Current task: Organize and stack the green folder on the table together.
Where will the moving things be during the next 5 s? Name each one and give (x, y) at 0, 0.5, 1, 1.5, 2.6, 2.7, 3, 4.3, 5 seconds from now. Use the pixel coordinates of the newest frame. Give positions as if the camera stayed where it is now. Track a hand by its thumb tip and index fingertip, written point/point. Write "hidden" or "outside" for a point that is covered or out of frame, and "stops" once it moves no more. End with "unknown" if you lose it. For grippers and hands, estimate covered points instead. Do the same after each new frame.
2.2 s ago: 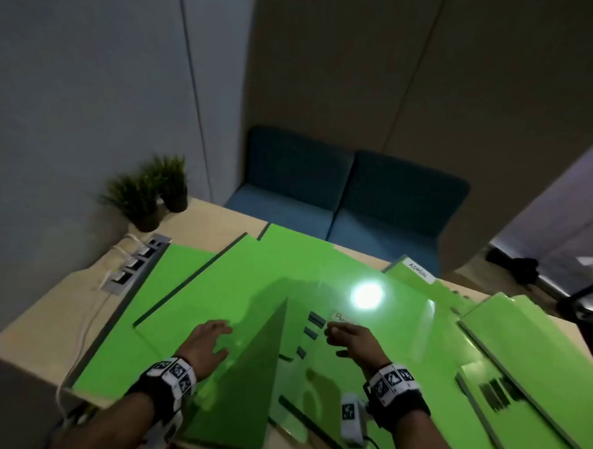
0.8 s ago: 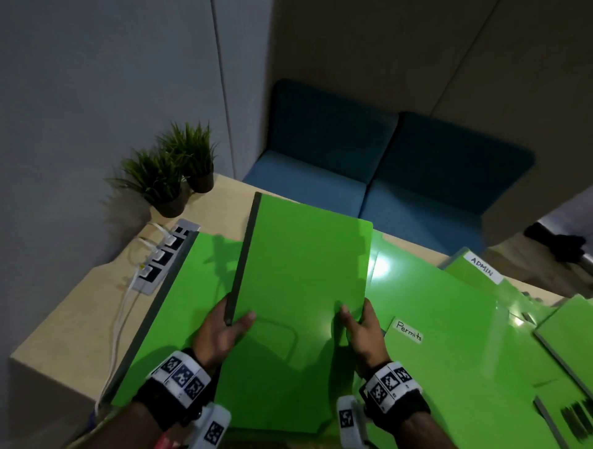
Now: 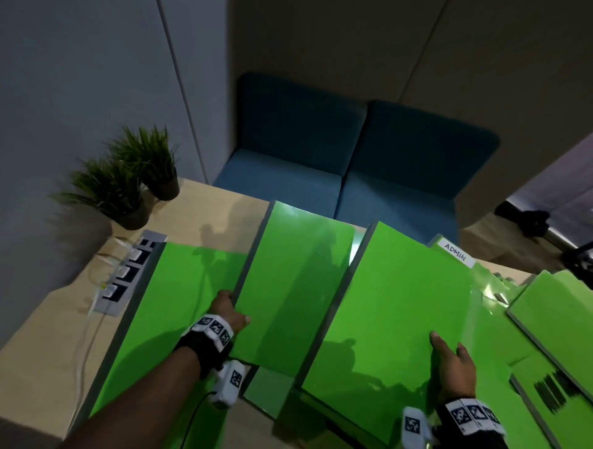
stack of green folders: (389, 329) (397, 328) (501, 374) (523, 416) (475, 408) (482, 406) (499, 394) (425, 378) (414, 394)
green folder with grey spine: (292, 287) (249, 322) (346, 297) (395, 351) (369, 334) (369, 330) (366, 326) hidden hidden
left hand: (250, 320)/(233, 300) (212, 336)/(186, 327) (316, 322)/(289, 313) (361, 365)/(335, 345) (355, 365)/(332, 348) (351, 359)/(323, 333) (338, 352)/(318, 344) (381, 289)/(353, 248) (384, 290)/(373, 281)
right hand: (430, 333)/(453, 338) (428, 339)/(437, 333) (552, 408)/(545, 401) outside (527, 420)/(539, 425) (538, 421)/(548, 425) (554, 419)/(563, 423) (493, 387)/(492, 373) (506, 417)/(477, 380)

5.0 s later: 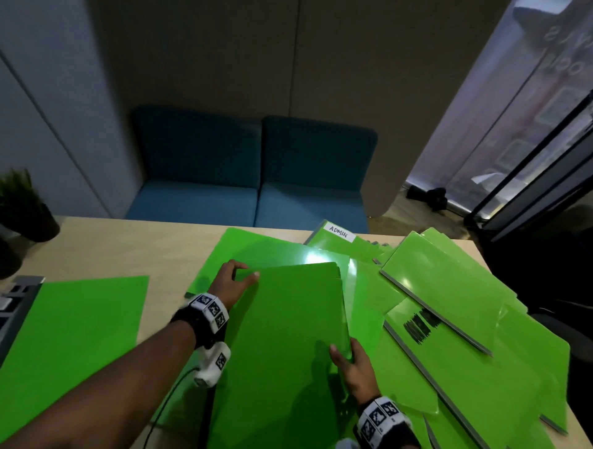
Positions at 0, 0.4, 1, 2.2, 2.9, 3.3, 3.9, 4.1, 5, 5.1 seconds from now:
stack of green folders: (280, 356) (285, 355) (396, 330) (329, 344) (313, 307) (322, 312) (262, 345) (264, 352) (278, 350) (296, 347)
green folder with grey spine: (269, 252) (269, 252) (269, 252) (240, 304) (221, 250) (211, 255) hidden hidden hidden hidden
left hand: (256, 274)/(248, 269) (245, 310)/(220, 315) (264, 362)/(276, 334) (216, 319)/(184, 298) (181, 241)/(171, 237) (137, 200)/(133, 188) (222, 309)/(210, 280) (232, 309)/(212, 285) (239, 285)/(238, 279) (244, 280)/(245, 279)
right hand: (332, 347)/(348, 332) (316, 347)/(341, 332) (430, 309)/(458, 305) (363, 319)/(385, 313) (354, 290)/(379, 293) (340, 296)/(365, 289) (307, 300)/(323, 288) (302, 279)/(316, 250) (328, 306)/(329, 313) (344, 295)/(350, 297)

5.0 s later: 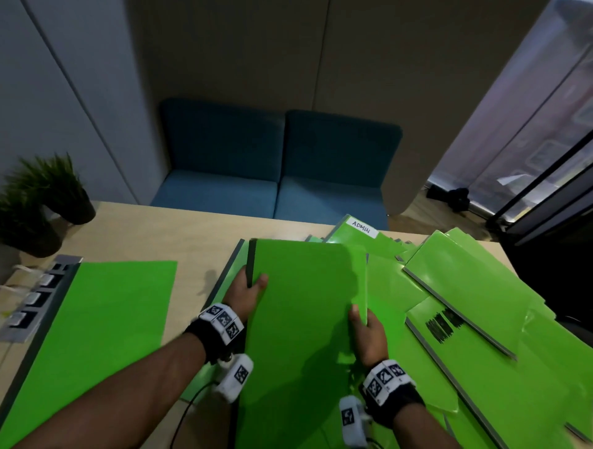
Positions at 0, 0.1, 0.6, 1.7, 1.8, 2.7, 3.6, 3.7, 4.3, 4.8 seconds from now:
stack of green folders: (301, 338) (319, 336) (382, 328) (370, 334) (369, 333) (292, 335) (285, 349) (286, 347) (291, 349) (289, 344)
pair of green folders: (271, 310) (271, 310) (271, 310) (266, 283) (257, 278) (280, 344) hidden hidden hidden hidden
pale green folder: (222, 292) (222, 292) (222, 292) (222, 292) (222, 292) (222, 292) (222, 292) (222, 292) (222, 292) (200, 333)
left hand: (266, 273)/(264, 267) (270, 269)/(270, 268) (255, 328)/(209, 306) (232, 275)/(224, 275) (216, 261)/(201, 259) (244, 304)/(219, 288) (262, 271)/(244, 250) (260, 273)/(234, 255) (256, 291)/(229, 293) (207, 317)/(173, 299)
right hand: (354, 298)/(351, 306) (368, 289)/(373, 291) (425, 278)/(441, 284) (415, 288)/(421, 297) (412, 285)/(420, 295) (352, 286)/(348, 289) (324, 252)/(327, 255) (331, 249)/(331, 254) (326, 295)/(346, 286) (321, 283)/(337, 279)

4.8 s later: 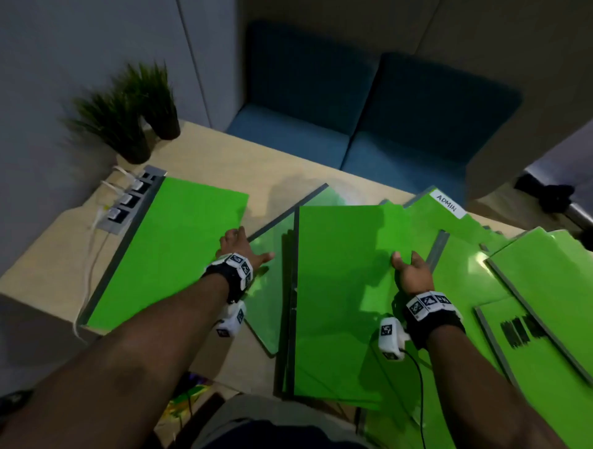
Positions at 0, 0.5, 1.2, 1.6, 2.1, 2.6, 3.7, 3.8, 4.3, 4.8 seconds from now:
stack of green folders: (345, 301) (353, 267) (294, 274) (301, 278) (304, 286) (298, 287) (280, 281) (279, 284) (270, 278) (272, 285)
pale green folder: (273, 268) (248, 229) (167, 251) (178, 257) (181, 265) (176, 265) (250, 257) (255, 258) (252, 238) (256, 241)
large green folder with grey spine: (167, 250) (167, 250) (167, 250) (167, 250) (167, 250) (148, 189) (271, 179) (276, 181) (279, 174) hidden
left hand: (272, 255)/(243, 230) (232, 256)/(205, 231) (150, 255)/(116, 249) (163, 261)/(132, 253) (173, 264)/(123, 250) (164, 248)/(134, 258) (247, 259)/(227, 246) (251, 270)/(231, 250) (241, 188)/(226, 172) (255, 202)/(242, 191)
right hand: (394, 252)/(411, 252) (404, 242)/(418, 250) (337, 238)/(347, 245) (347, 236)/(359, 242) (350, 243)/(363, 253) (349, 249)/(368, 256) (320, 234)/(344, 244) (311, 239)/(339, 244) (309, 247)/(324, 239) (309, 227)/(335, 215)

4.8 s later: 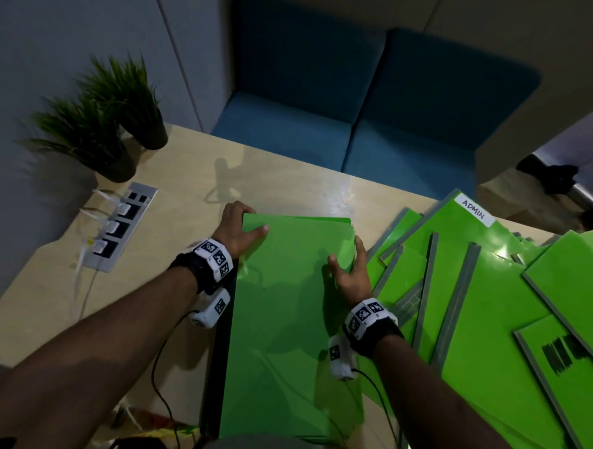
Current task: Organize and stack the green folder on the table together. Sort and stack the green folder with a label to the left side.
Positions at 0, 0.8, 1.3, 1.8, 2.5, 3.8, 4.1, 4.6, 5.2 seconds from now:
stack of green folders: (292, 324) (292, 330) (317, 333) (307, 321) (292, 323) (277, 340) (288, 330) (290, 330) (293, 332)
pale green folder: (292, 324) (292, 330) (317, 333) (307, 321) (292, 323) (267, 335) hidden hidden hidden
bunch of small green folders: (486, 329) (486, 329) (486, 329) (485, 334) (414, 316) (367, 274) (292, 317) (291, 330) (296, 352)
green folders labelled H.R: hidden hidden hidden hidden hidden (470, 331) (470, 331) (470, 331) (442, 337)
left hand: (265, 228)/(249, 215) (272, 278)/(249, 253) (297, 311)/(267, 287) (287, 293)/(265, 290) (268, 300)/(248, 297) (246, 283)/(240, 298) (249, 292)/(244, 294) (259, 303)/(237, 287) (264, 315)/(241, 296)
right hand: (330, 255)/(356, 237) (343, 235)/(356, 223) (383, 269)/(394, 264) (422, 345)/(446, 320) (462, 342)/(522, 357) (422, 285)/(439, 279) (350, 308)/(358, 305) (308, 285)/(316, 246) (454, 312)/(505, 322)

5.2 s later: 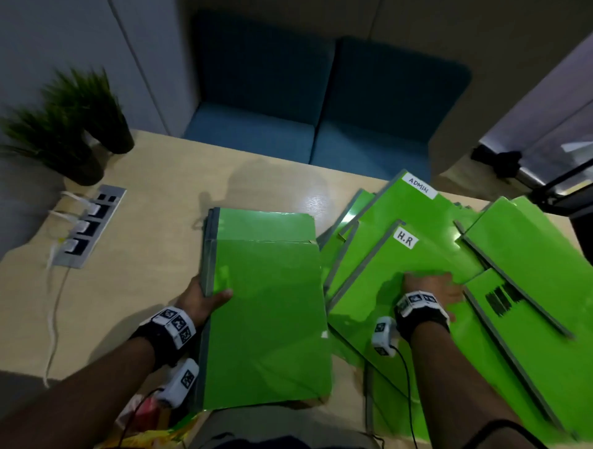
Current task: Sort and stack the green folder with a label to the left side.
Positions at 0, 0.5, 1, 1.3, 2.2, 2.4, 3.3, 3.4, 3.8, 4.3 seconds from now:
stack of green folders: (264, 305) (253, 306) (252, 309) (247, 333) (252, 310) (255, 309) (254, 310) (256, 310) (254, 312) (260, 302)
bunch of small green folders: (267, 322) (259, 324) (254, 325) hidden hidden hidden hidden hidden hidden hidden
green folders labelled H.R: (398, 296) (392, 296) (387, 210) (282, 274) (256, 324) (259, 322) (256, 323) (258, 324) (258, 323) hidden
green folder labelled I.T: hidden hidden hidden (388, 270) (388, 270) (369, 277) (395, 256) (391, 241) (290, 229) hidden
plain green folder: (394, 403) (394, 403) (394, 403) (394, 403) (394, 403) (394, 403) (405, 342) (405, 331) (354, 244) (248, 304)
left hand: (234, 290)/(213, 280) (220, 291)/(208, 285) (219, 292)/(204, 284) (216, 288)/(195, 284) (224, 295)/(195, 284) (226, 293)/(200, 285) (228, 295)/(205, 288) (226, 296)/(201, 288) (224, 296)/(198, 289) (219, 281)/(191, 280)
right hand: (405, 272)/(448, 275) (434, 288)/(463, 301) (442, 181)/(443, 173) (328, 243)/(328, 241) (262, 258)/(267, 236) (373, 253)/(394, 244) (399, 274)/(434, 281) (409, 261)/(439, 251) (392, 160)/(423, 130) (294, 245)/(317, 245)

